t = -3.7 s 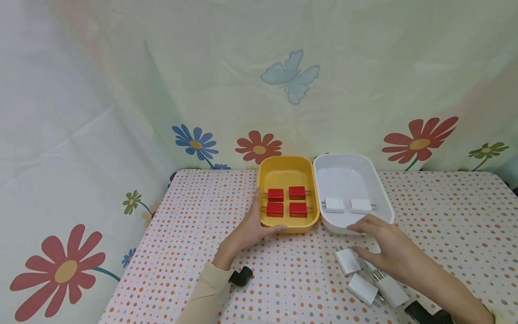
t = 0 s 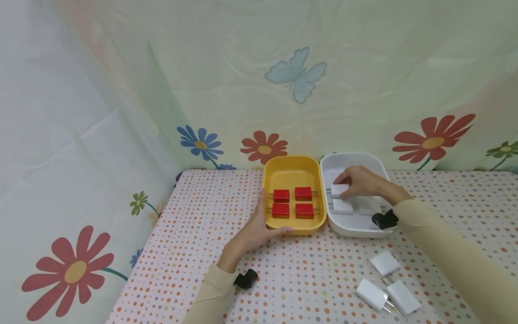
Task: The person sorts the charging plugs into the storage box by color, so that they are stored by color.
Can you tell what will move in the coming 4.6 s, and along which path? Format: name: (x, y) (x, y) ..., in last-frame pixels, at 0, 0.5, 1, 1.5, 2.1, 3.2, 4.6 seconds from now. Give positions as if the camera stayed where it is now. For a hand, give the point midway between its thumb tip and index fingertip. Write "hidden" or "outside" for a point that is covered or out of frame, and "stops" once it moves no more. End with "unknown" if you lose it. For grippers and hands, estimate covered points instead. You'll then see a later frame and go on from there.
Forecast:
white charging plug: (372, 294) (372, 294) (372, 294) (372, 294) (371, 294) (363, 288) (360, 181)
right hand: (348, 192) (347, 192) (350, 188) (362, 207) (379, 286) (366, 289) (370, 183)

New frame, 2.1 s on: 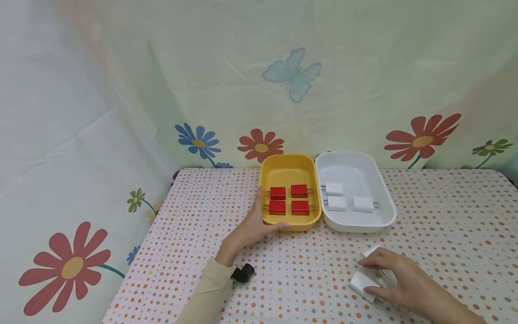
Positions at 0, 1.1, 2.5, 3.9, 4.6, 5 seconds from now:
white charging plug: (363, 285) (357, 280) (354, 178) (355, 188) stops
right hand: (372, 278) (359, 282) (363, 180) (367, 187) (377, 230) (389, 264)

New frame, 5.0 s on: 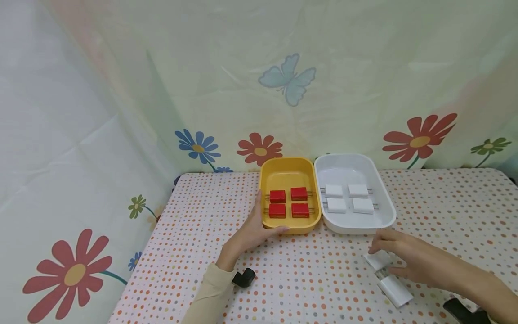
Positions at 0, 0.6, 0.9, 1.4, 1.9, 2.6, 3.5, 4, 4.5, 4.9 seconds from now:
white charging plug: (377, 259) (376, 259) (377, 258) (380, 257) (406, 252) (365, 179) (344, 175) (349, 176) stops
right hand: (390, 266) (386, 264) (382, 263) (382, 262) (408, 256) (370, 183) (354, 174) (358, 174) (361, 174) (367, 174)

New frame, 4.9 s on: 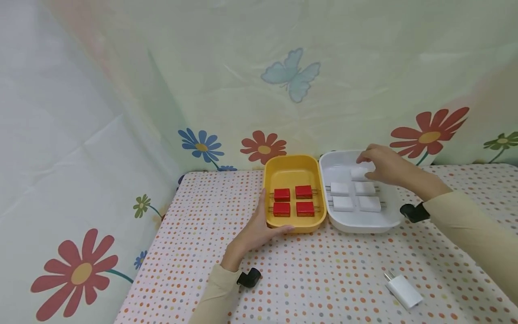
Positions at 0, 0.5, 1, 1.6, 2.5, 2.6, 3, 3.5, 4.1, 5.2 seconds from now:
white charging plug: (404, 292) (404, 292) (404, 292) (404, 291) (403, 289) (404, 289) (405, 285) (373, 197) (343, 173) (335, 174)
right hand: (374, 171) (398, 193) (415, 263) (414, 289) (411, 291) (412, 292) (408, 283) (380, 199) (354, 172) (344, 173)

